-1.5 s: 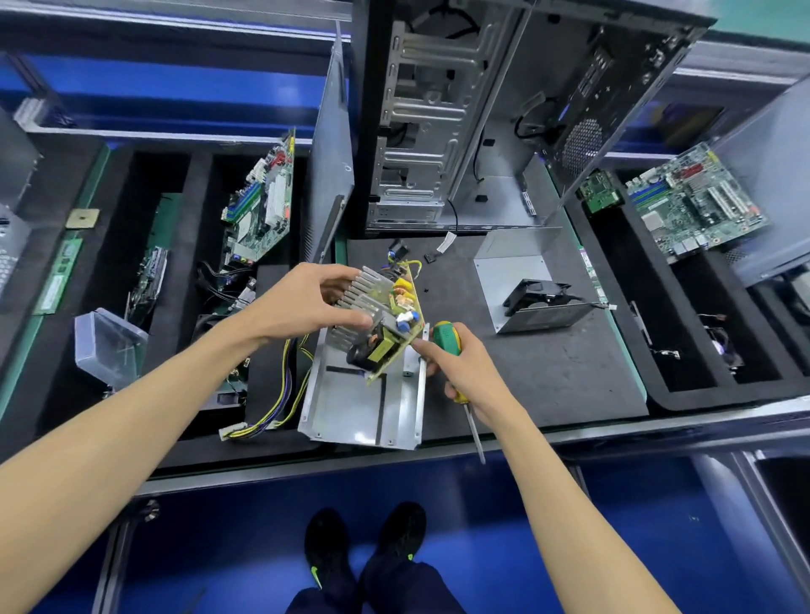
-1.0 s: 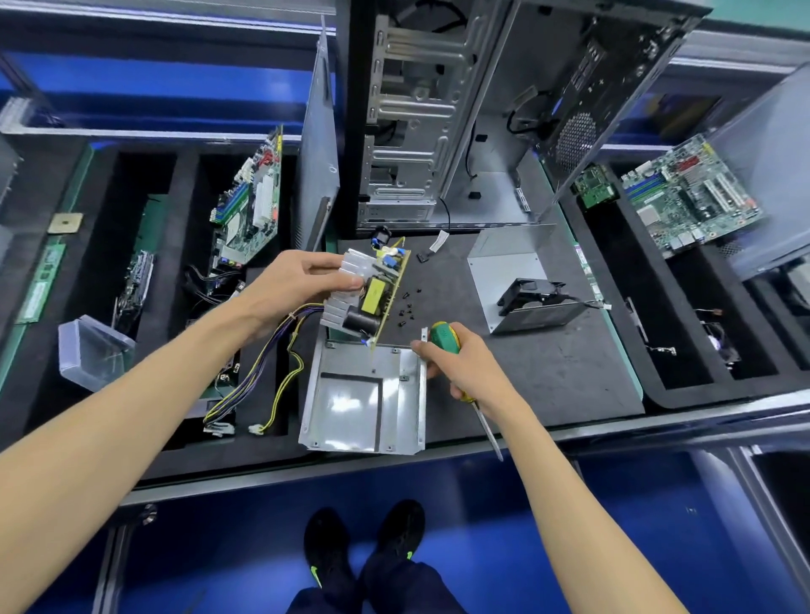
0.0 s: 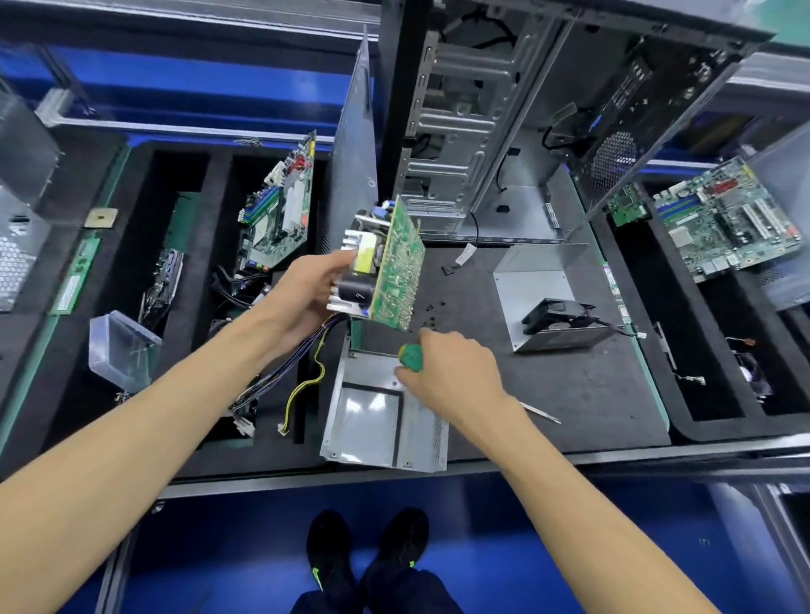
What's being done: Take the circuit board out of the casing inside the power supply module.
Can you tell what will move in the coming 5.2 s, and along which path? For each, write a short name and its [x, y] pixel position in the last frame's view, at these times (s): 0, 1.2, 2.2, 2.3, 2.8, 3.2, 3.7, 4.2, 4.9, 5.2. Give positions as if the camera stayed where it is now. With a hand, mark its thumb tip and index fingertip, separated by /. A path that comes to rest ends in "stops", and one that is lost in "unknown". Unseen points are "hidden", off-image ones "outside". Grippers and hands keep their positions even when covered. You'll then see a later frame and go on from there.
yellow power supply circuit board with wires: [383, 266] [443, 315] [467, 329] [474, 330] [529, 312] [544, 316] [551, 309] [559, 308] [551, 322] [547, 328]
green and yellow screwdriver: [466, 384] [536, 364] [516, 419] [519, 420] [556, 418] [569, 422] [569, 410] [576, 409] [572, 425] [570, 433]
perforated metal power supply casing: [386, 411] [427, 419] stops
left hand: [361, 260]/[376, 276] [455, 309]/[439, 256] [486, 335]/[491, 256] [496, 330]/[500, 254] [408, 385]/[408, 384] [408, 376]/[418, 377] [399, 322]/[405, 331] [389, 301]/[394, 309] [334, 223]/[381, 241] [402, 242]/[437, 298]
right hand: [397, 362]/[422, 352] [481, 280]/[467, 308] [505, 365]/[486, 348] [516, 363]/[492, 346] [578, 361]/[541, 330] [585, 362]/[552, 337] [566, 343]/[536, 323] [569, 339]/[539, 322] unknown

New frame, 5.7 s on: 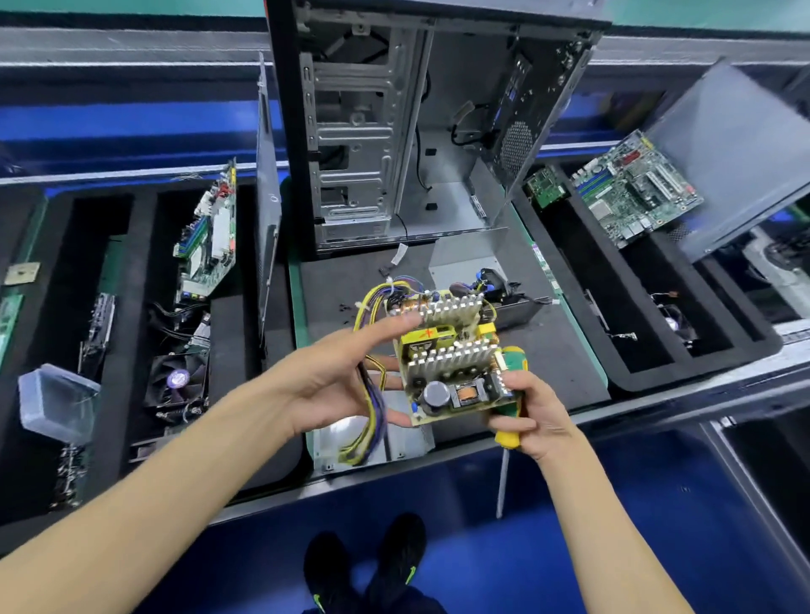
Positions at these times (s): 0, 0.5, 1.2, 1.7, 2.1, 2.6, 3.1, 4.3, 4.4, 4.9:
yellow power supply circuit board with wires: [448, 358] [369, 348] [307, 386] [357, 399] [387, 394] [371, 381] [338, 334] [366, 354] [353, 339] [335, 318]
green and yellow screwdriver: [508, 430] [492, 416] [527, 401] [599, 363] [599, 356] [540, 414] [368, 508] [438, 391] [437, 393] [424, 404]
perforated metal power supply casing: [373, 433] [373, 433] [448, 419] [525, 363] [527, 362] [541, 363] stops
left hand: [428, 339]/[434, 338] [345, 341]/[354, 334] [271, 383]/[295, 369] [341, 393]/[352, 380] [384, 384]/[367, 368] [358, 375]/[348, 359] [311, 335]/[330, 330] [341, 352]/[352, 345] [330, 341]/[343, 336] [307, 318]/[336, 317]
right hand: [497, 389]/[478, 374] [444, 341]/[425, 359] [504, 412]/[511, 409] [596, 373]/[589, 370] [593, 367]/[589, 361] [480, 350]/[482, 360] [311, 472]/[317, 462] [415, 396]/[416, 385] [410, 397]/[413, 390] [402, 407]/[408, 403]

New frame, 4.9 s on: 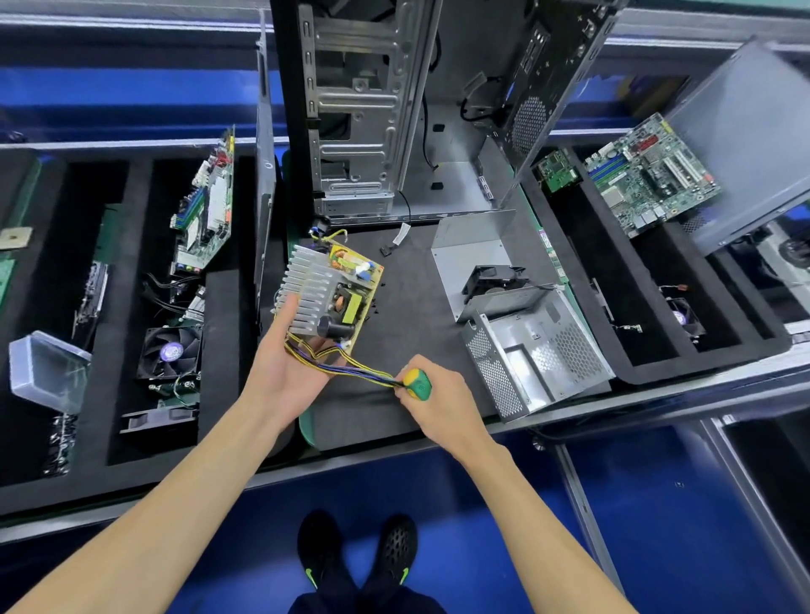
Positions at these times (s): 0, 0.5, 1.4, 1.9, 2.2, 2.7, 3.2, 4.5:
yellow power supply circuit board with wires: [330, 295] [366, 333] [396, 366] stops
green and yellow screwdriver: [419, 387] [451, 354] [441, 341] [442, 343] [440, 349] [453, 337] [467, 341] [455, 297]
small black cooling fan: [495, 279] [495, 279] [495, 279] [495, 279] [495, 279] [495, 279] [481, 249] [422, 281]
left hand: [302, 294]/[332, 295] [349, 336]/[346, 320] [403, 378]/[374, 367] [399, 362]/[358, 299] [403, 399]/[385, 320] [464, 280]/[465, 255] [462, 244]/[459, 232] [377, 241]/[389, 253]
right hand: [397, 390]/[403, 385] [420, 357]/[419, 350] [422, 349]/[426, 323] [421, 339]/[435, 334] [415, 345]/[431, 344] [431, 333]/[447, 342] [437, 306]/[450, 317] [446, 226]/[441, 245]

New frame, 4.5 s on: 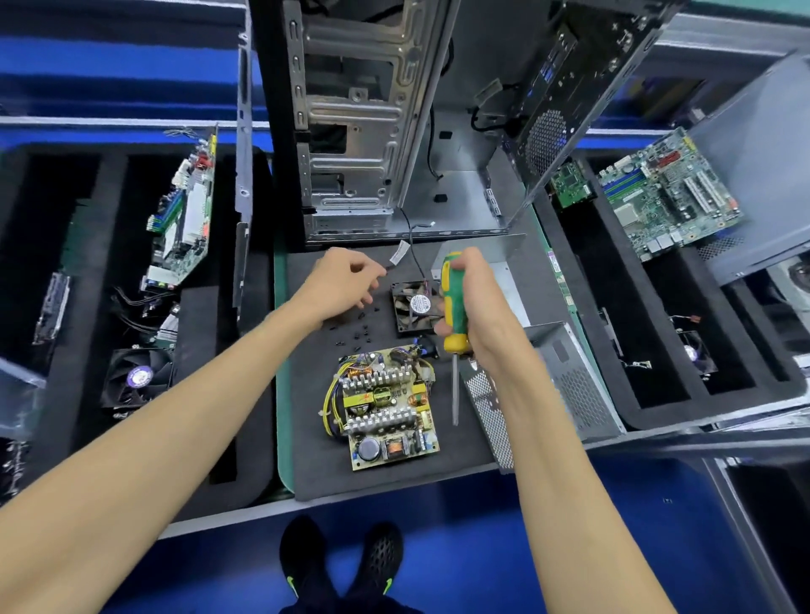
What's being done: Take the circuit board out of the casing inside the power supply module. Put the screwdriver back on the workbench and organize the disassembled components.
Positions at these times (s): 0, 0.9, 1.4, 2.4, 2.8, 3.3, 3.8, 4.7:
green and yellow screwdriver: [456, 335] outside outside outside outside outside hidden hidden
left hand: [372, 266]/[385, 279] outside outside outside outside outside [135, 513]/[148, 502] [365, 428]/[342, 407]
right hand: [450, 262]/[443, 278] outside outside outside outside outside [250, 494]/[244, 485] [378, 429]/[412, 387]

